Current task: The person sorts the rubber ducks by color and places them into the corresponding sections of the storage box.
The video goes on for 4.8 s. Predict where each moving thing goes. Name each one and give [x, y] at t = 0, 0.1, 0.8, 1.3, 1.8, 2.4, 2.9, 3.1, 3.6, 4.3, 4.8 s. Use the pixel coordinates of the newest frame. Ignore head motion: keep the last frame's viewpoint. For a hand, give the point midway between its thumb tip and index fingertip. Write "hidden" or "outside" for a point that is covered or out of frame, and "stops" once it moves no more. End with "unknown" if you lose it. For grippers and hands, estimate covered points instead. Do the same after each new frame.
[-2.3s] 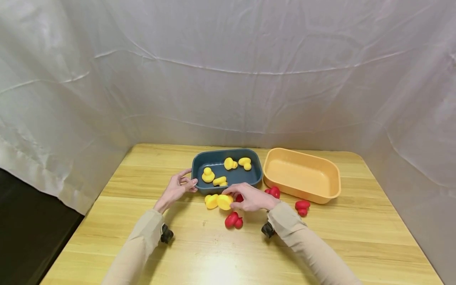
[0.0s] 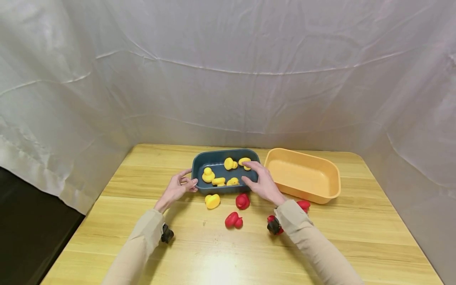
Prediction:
yellow rubber duck: [212, 201] [212, 201] [212, 201] [212, 201] [215, 204] [216, 210] [216, 212] [216, 213] [216, 212] [216, 213] [218, 201]
right hand: [242, 171] [238, 177] [216, 203] [218, 203] [218, 204] [217, 207] [216, 209] [215, 210] [215, 211] [215, 211] [217, 200]

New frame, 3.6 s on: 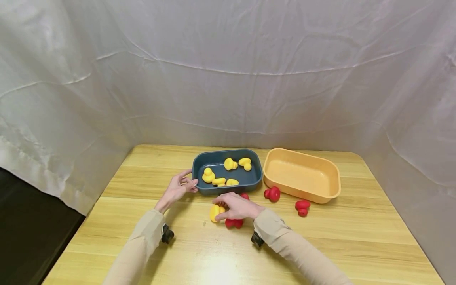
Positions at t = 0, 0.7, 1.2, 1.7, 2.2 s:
yellow rubber duck: [217, 212] [217, 213] [219, 201] [223, 189] [234, 177]
right hand: [215, 211] [215, 211] [217, 200] [223, 188] [235, 175]

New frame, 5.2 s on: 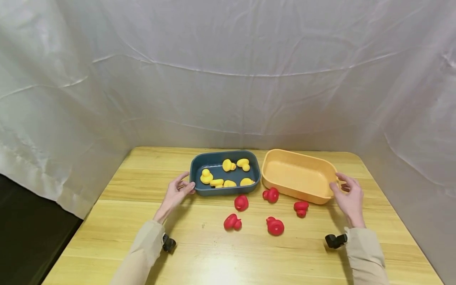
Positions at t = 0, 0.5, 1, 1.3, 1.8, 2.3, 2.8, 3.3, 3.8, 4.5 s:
red rubber duck: [232, 222] [232, 222] [232, 222] [232, 222] [232, 222] [232, 223] [233, 220] [233, 212] [234, 203] [244, 184]
left hand: [193, 178] [201, 184] [231, 220] [234, 223] [235, 224] [235, 223] [235, 220] [235, 213] [235, 205] [245, 187]

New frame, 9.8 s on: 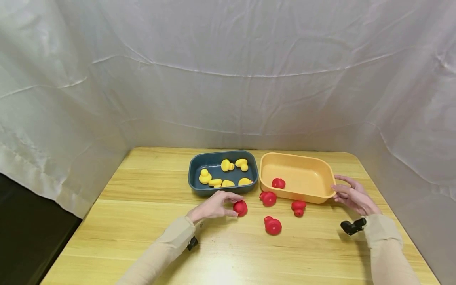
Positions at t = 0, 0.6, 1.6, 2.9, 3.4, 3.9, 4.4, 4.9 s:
red rubber duck: [240, 208] [240, 209] [241, 208] [246, 193] [251, 186] [259, 180] [264, 173] [268, 168]
left hand: [242, 207] [243, 210] [244, 209] [247, 193] [253, 186] [259, 179] [264, 172] [269, 167]

